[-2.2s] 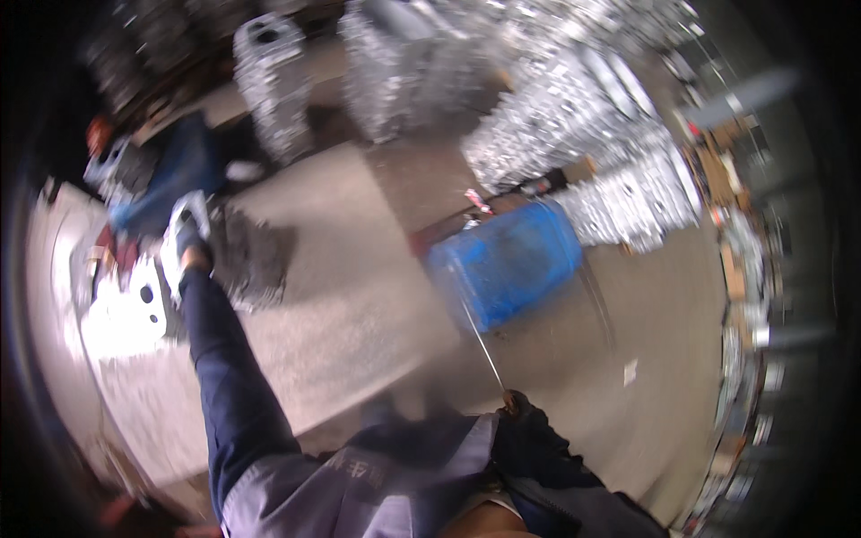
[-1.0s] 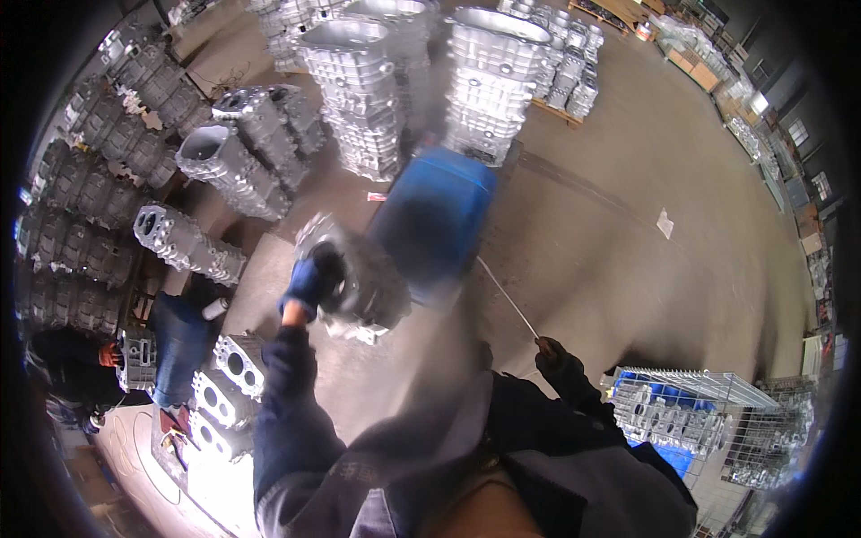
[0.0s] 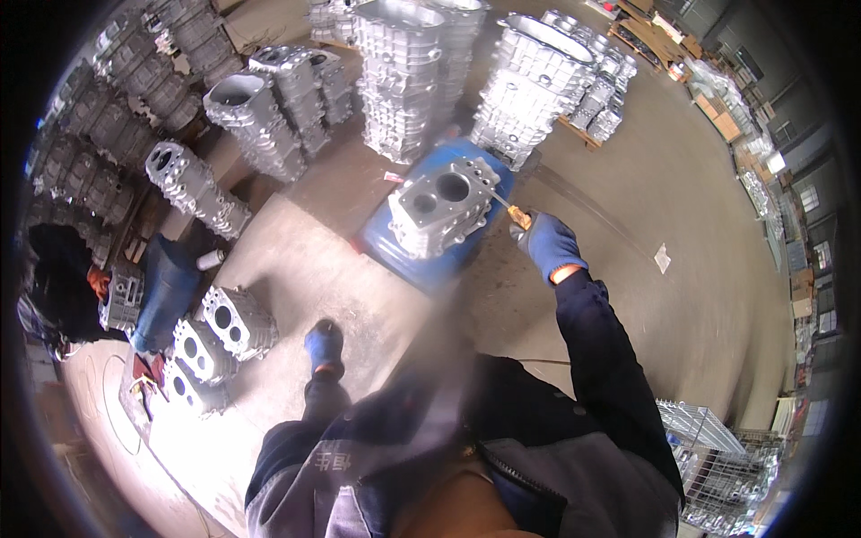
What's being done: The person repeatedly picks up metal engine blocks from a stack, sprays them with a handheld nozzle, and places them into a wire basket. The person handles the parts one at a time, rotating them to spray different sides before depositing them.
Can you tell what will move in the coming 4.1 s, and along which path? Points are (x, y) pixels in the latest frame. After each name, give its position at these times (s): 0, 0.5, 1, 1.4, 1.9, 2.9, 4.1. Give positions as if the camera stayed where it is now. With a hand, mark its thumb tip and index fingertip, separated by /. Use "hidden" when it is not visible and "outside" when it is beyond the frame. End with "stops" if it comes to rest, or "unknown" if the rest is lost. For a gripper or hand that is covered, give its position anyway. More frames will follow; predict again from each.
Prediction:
long metal file with orange handle: (506, 204) (493, 277) (500, 285) (488, 291) (473, 292) (500, 288) (501, 281)
left hand: (332, 325)/(332, 325) (324, 333)/(321, 333) (431, 200)/(431, 178) (446, 217)/(441, 201) (444, 216)/(439, 196) (435, 214)/(437, 197) (445, 231)/(426, 215)
right hand: (510, 225)/(525, 223) (511, 307)/(520, 299) (516, 319)/(516, 309) (492, 331)/(492, 323) (490, 334)/(488, 324) (508, 341)/(506, 321) (498, 316)/(496, 308)

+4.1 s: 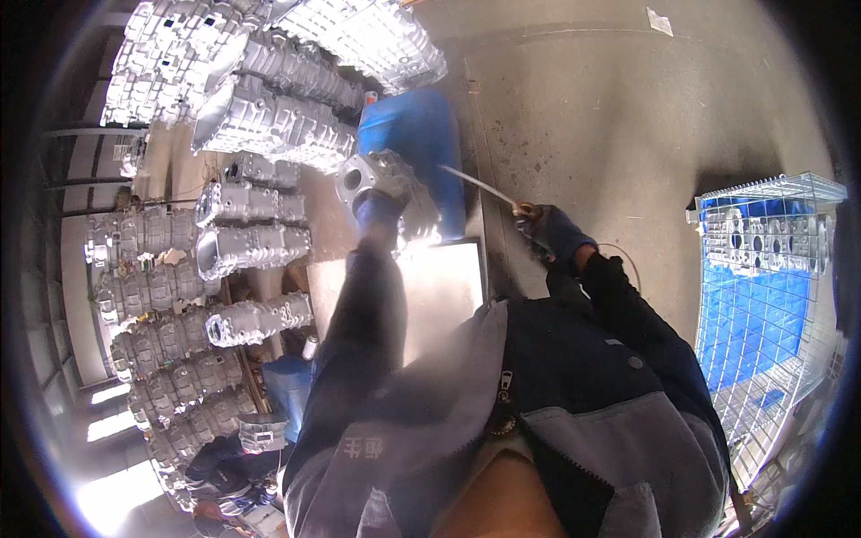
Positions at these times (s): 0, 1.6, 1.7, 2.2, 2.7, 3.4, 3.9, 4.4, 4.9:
long metal file with orange handle: (494, 192) (474, 194) (480, 186) (474, 196) (483, 169) (467, 171) (474, 163) (476, 143) (492, 133)
left hand: (410, 197)/(388, 197) (399, 212)/(380, 199) (391, 218)/(378, 201) (396, 219)/(377, 201) (395, 218)/(382, 205) (398, 215)/(378, 204) (402, 213)/(379, 202) (371, 181)/(371, 178) (366, 178)/(357, 184)
right hand: (517, 225)/(511, 219) (507, 216)/(507, 214) (503, 216)/(502, 212) (498, 215)/(504, 220) (499, 196)/(501, 206) (495, 194)/(494, 196) (505, 192)/(502, 192) (519, 185)/(515, 175) (546, 177)/(532, 164)

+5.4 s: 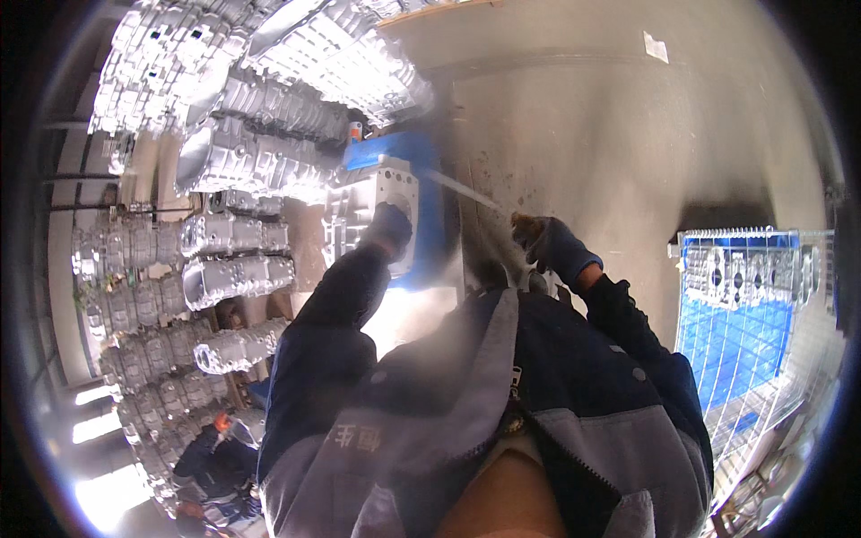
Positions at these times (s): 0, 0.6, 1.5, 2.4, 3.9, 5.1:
long metal file with orange handle: (484, 200) (470, 204) (459, 199) (454, 190) (419, 194) (438, 190)
silver cast housing with two bores: (373, 215) (373, 210) (373, 207) (370, 211) (355, 213) (376, 231)
left hand: (402, 229)/(400, 218) (402, 225)/(404, 213) (405, 215)/(403, 202) (404, 222)/(403, 208) (398, 229)/(378, 208) (342, 242)/(332, 234)
right hand: (525, 256)/(509, 228) (503, 238)/(499, 229) (506, 245)/(499, 233) (503, 236)/(496, 227) (469, 233)/(471, 224) (497, 228)/(491, 223)

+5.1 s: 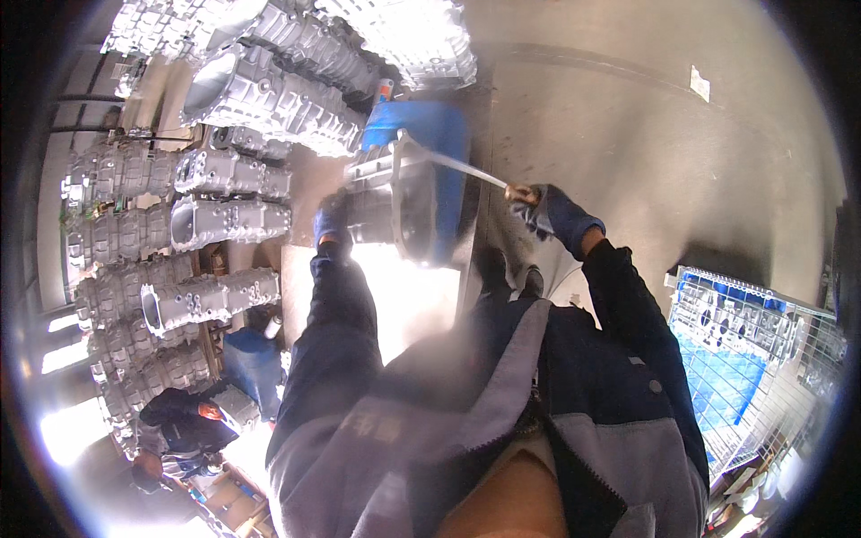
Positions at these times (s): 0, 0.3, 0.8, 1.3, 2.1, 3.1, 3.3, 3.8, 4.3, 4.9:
long metal file with orange handle: (474, 172) (476, 198) (479, 168) (477, 224) (397, 199) (418, 183) (432, 191) (485, 241) (489, 177) (558, 233)
silver cast housing with two bores: (391, 198) (392, 203) (376, 203) (369, 204) (367, 208) (369, 208) (373, 207) (386, 210) (400, 208) (423, 217)
left hand: (353, 203)/(343, 192) (405, 218)/(368, 195) (357, 230)/(338, 212) (344, 225)/(327, 213) (320, 234)/(330, 221) (326, 236)/(334, 220) (333, 231)/(339, 218) (405, 210)/(374, 201) (361, 209)/(356, 196) (402, 229)/(406, 223)
right hand: (526, 225)/(520, 219) (514, 220)/(515, 220) (507, 210)/(506, 196) (515, 251)/(526, 237) (441, 225)/(457, 209) (424, 216)/(439, 207) (455, 218)/(461, 217) (527, 246)/(523, 241) (539, 226)/(531, 221) (578, 237)/(571, 232)

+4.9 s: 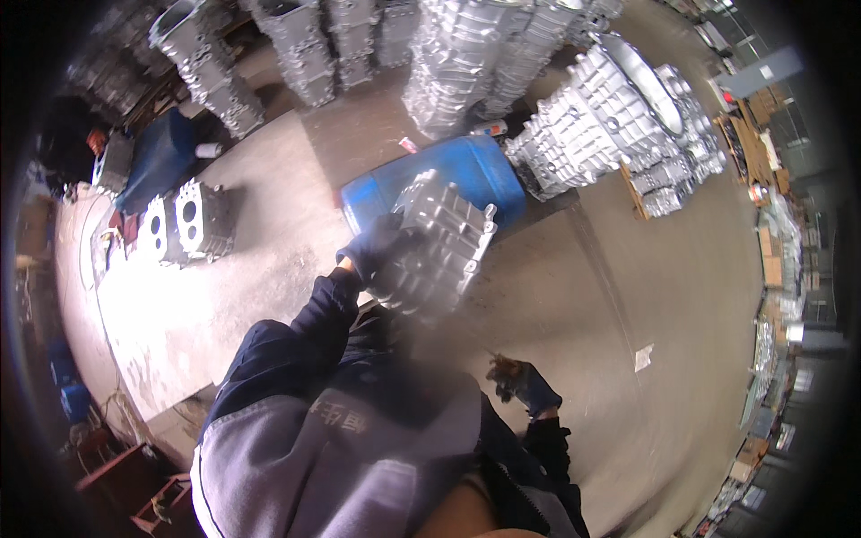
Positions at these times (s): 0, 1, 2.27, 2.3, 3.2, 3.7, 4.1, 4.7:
long metal file with orange handle: (487, 354) (446, 238) (376, 219) (357, 234) (389, 300) (324, 264) (255, 257) (421, 310)
silver cast housing with two bores: (433, 246) (328, 135) (383, 117) stops
silver cast housing with two bores: (204, 219) (204, 219) (204, 219) (204, 219) (204, 221) (216, 241) (228, 254) (270, 268)
left hand: (415, 237)/(417, 234) (336, 121)/(328, 127) (272, 296)/(268, 294) (268, 304)/(264, 302) (224, 229)/(210, 222) (228, 260)/(229, 256) (233, 252)/(234, 259) (265, 251)/(261, 252)
right hand: (498, 371)/(495, 363) (476, 297)/(476, 280) (409, 246)/(404, 245) (389, 256)/(387, 253) (403, 321)/(418, 323) (333, 285)/(347, 291) (278, 278)/(294, 272) (421, 372)/(435, 353)

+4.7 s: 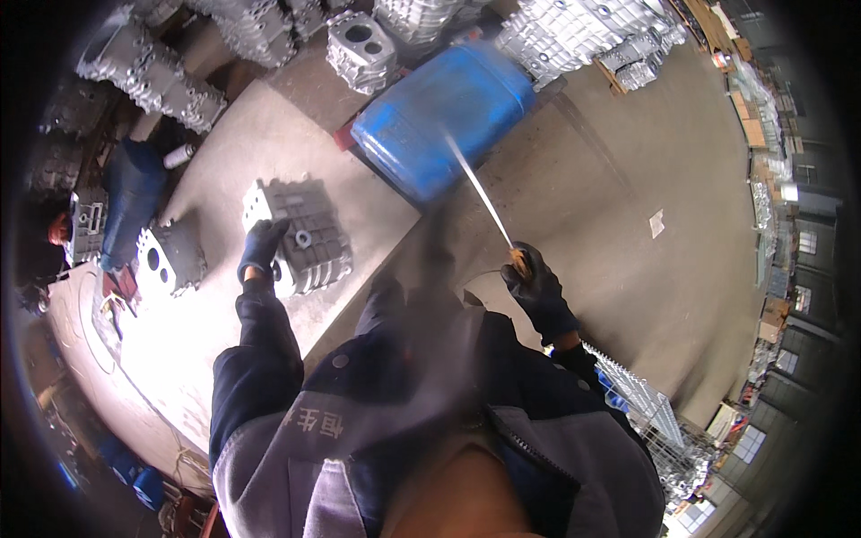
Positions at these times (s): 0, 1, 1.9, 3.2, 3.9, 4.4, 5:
long metal file with orange handle: (490, 210) (543, 137) (490, 182) (514, 211) (513, 190) (517, 223) (514, 238)
silver cast housing with two bores: (299, 237) (451, 111) (455, 112) (455, 112) (455, 108) (440, 128) (444, 130)
left hand: (286, 222)/(280, 227) (438, 153)/(427, 121) (349, 244)/(346, 244) (336, 196)/(332, 191) (463, 120)/(458, 100) (412, 117)/(437, 106) (469, 114)/(459, 117)
right hand: (510, 270)/(518, 246) (555, 177)/(568, 177) (514, 230)/(526, 219) (515, 266)/(522, 260) (515, 230)/(520, 228) (515, 272)/(515, 261) (507, 298)/(509, 274)

